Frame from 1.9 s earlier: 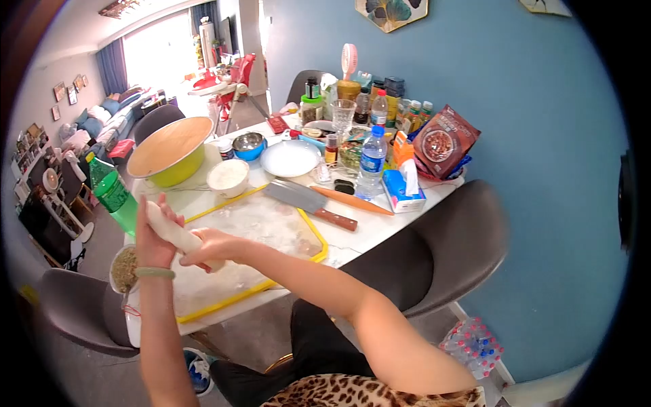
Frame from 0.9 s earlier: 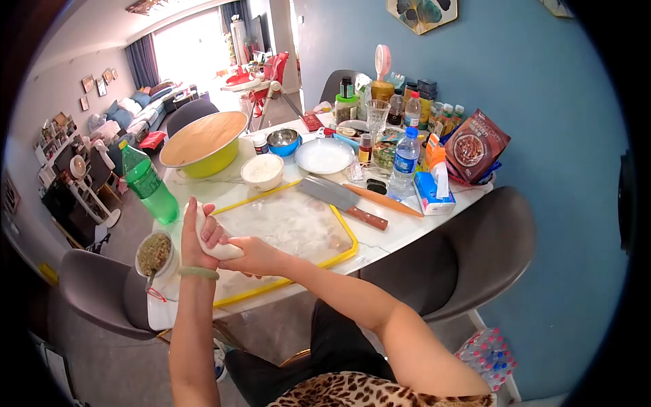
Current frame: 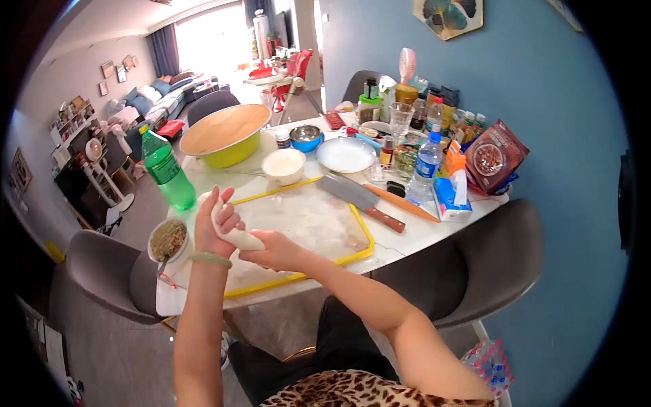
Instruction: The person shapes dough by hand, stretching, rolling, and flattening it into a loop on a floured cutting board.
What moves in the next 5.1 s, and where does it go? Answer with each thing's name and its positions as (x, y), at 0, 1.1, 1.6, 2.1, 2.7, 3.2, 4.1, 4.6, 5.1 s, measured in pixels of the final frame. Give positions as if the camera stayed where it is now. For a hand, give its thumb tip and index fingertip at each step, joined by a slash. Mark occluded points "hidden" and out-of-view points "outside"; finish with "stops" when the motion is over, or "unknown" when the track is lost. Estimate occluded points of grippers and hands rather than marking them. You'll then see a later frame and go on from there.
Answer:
white dough ring: (235, 235) (243, 226) (233, 236) (237, 225) (237, 213) (251, 204) (246, 202) (246, 212) (248, 217)
left hand: (201, 170)/(224, 172) (199, 177)/(239, 173) (190, 177)/(223, 185) (205, 163)/(227, 176) (200, 156)/(225, 161) (209, 170)/(246, 167) (203, 154)/(239, 158) (196, 156)/(228, 162) (196, 155)/(226, 168)
right hand: (232, 242)/(234, 232) (218, 188)/(217, 201) (227, 246)/(228, 230) (226, 239)/(234, 238) (226, 224)/(232, 225) (224, 196)/(231, 198) (223, 179)/(221, 188) (239, 215)/(241, 214) (243, 232)/(246, 226)

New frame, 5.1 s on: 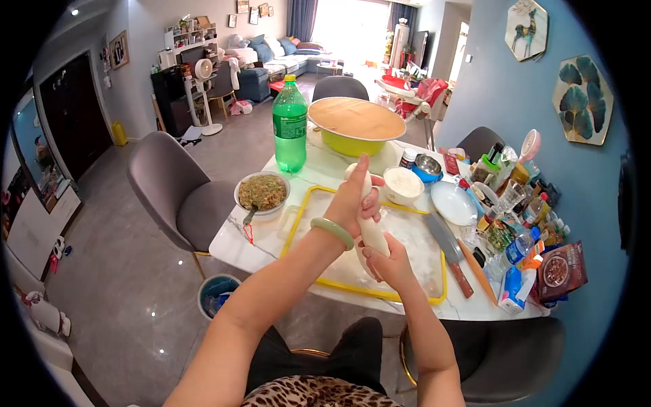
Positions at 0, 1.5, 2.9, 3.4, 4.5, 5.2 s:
white dough ring: (368, 226) (352, 227) (361, 223) (360, 232) (355, 215) (361, 221)
left hand: (353, 142)/(371, 170) (336, 141)/(359, 164) (346, 132)/(368, 156) (345, 130)/(362, 153) (338, 123)/(353, 144) (341, 124)/(362, 150)
right hand: (354, 236)/(356, 230) (344, 236)/(349, 228) (369, 225)/(365, 231) (354, 238)/(352, 237) (351, 233)/(351, 233) (364, 233)/(358, 236)

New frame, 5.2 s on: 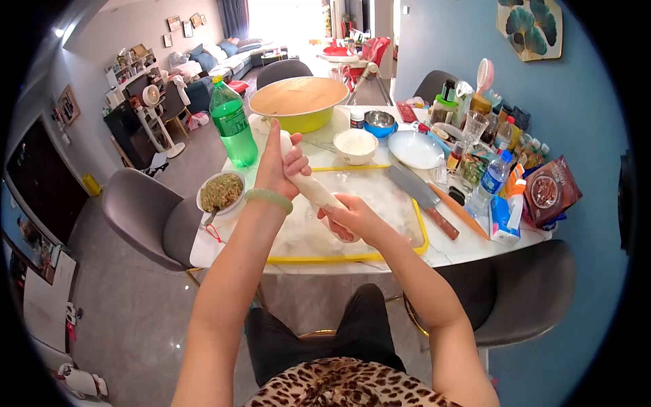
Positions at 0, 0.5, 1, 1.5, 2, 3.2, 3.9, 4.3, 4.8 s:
white dough ring: (308, 186) (322, 190) (295, 179) (262, 155) (257, 153) (265, 167) (259, 169) (270, 163) (297, 168)
left hand: (261, 103)/(291, 120) (281, 108)/(313, 122) (261, 97)/(286, 113) (235, 85)/(260, 102) (229, 79)/(252, 92) (232, 79)/(259, 92) (228, 82)/(256, 93) (241, 73)/(268, 86) (276, 79)/(300, 98)
right hand: (313, 197)/(312, 202) (311, 158)/(306, 181) (330, 144)/(326, 139) (334, 130)/(334, 126) (337, 171)/(337, 165) (339, 208)/(344, 185) (327, 180)/(335, 162) (281, 221)/(283, 196) (344, 171)/(344, 172)

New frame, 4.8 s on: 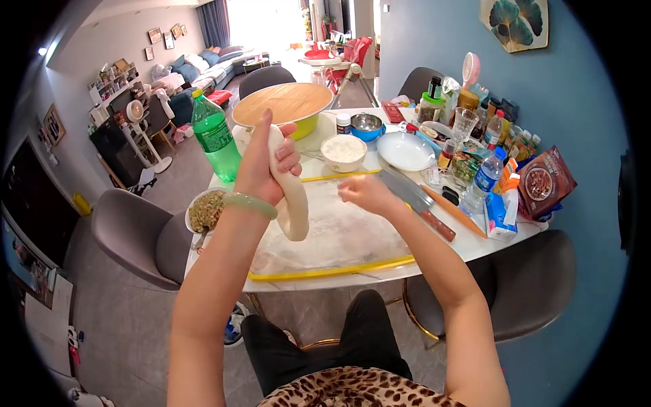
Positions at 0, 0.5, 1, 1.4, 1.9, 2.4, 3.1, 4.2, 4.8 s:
white dough ring: (287, 186) (304, 175) (305, 148) (296, 154) (280, 110) (265, 85) (247, 106) (257, 109) (280, 91)
large green soda bottle: (215, 137) (215, 137) (215, 137) (215, 137) (215, 137) (215, 137) (215, 137) (211, 23) (344, 44)
left hand: (258, 91)/(285, 110) (270, 89)/(295, 105) (260, 89)/(302, 95) (266, 71)/(279, 93) (271, 69)/(288, 82) (262, 57)/(276, 63) (257, 79)/(266, 89) (272, 89)/(278, 98) (289, 78)/(300, 88)
right hand: (335, 180)/(335, 181) (317, 194)/(304, 151) (278, 116)/(285, 118) (287, 179)/(295, 179) (266, 136)/(272, 138) (342, 84)/(303, 102) (316, 143)/(314, 144) (241, 11)/(252, 10) (344, 23)/(353, 22)

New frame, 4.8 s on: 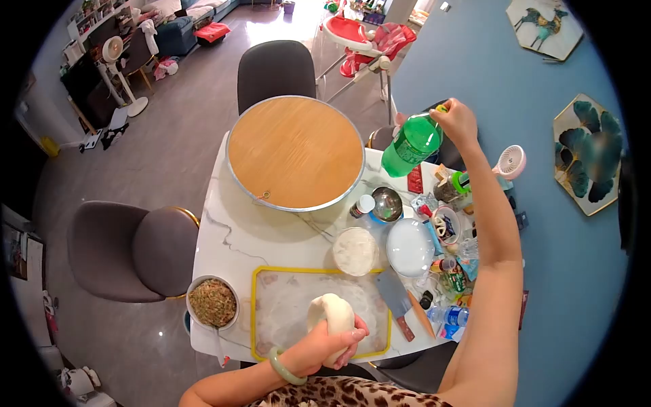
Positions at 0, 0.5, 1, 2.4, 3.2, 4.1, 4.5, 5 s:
white dough ring: (336, 319) (345, 299) (331, 314) (323, 325) (337, 336) (299, 334) (297, 342) (289, 346)
large green soda bottle: (414, 142) (397, 155) (390, 166) stops
left hand: (351, 317)/(355, 316) (365, 304)/(365, 305) (351, 314)/(351, 316) (319, 275)/(329, 296) (339, 304)/(361, 303) (318, 271)/(343, 297) (324, 287)/(336, 311) (318, 299)/(331, 317)
right hand: (426, 95)/(437, 95) (410, 106)/(420, 108) (406, 164)/(400, 161) (301, 334)/(309, 337) (305, 350)/(311, 337) (285, 338)/(287, 323) (282, 344)/(285, 321) (274, 352)/(277, 330)

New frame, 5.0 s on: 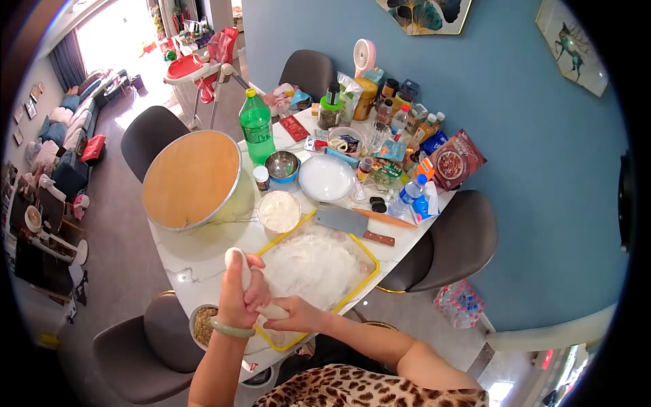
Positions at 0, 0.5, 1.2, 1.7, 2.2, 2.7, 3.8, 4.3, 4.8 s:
white dough ring: (252, 295) (252, 298) (241, 294) (249, 292) (282, 258) (301, 248) (260, 273) (272, 271) (294, 278)
left hand: (222, 235)/(251, 246) (217, 239)/(245, 249) (190, 247)/(222, 242) (211, 258)/(234, 249) (251, 224)/(265, 212) (282, 212)/(284, 205) (218, 222)/(249, 207) (227, 228)/(265, 211) (254, 227)/(293, 212)
right hand: (255, 312)/(250, 295) (258, 315)/(256, 304) (241, 305)/(241, 293) (244, 300)/(247, 289) (270, 274)/(263, 258) (298, 270)/(290, 262) (275, 283)/(271, 276) (284, 289)/(282, 281) (304, 285)/(302, 279)

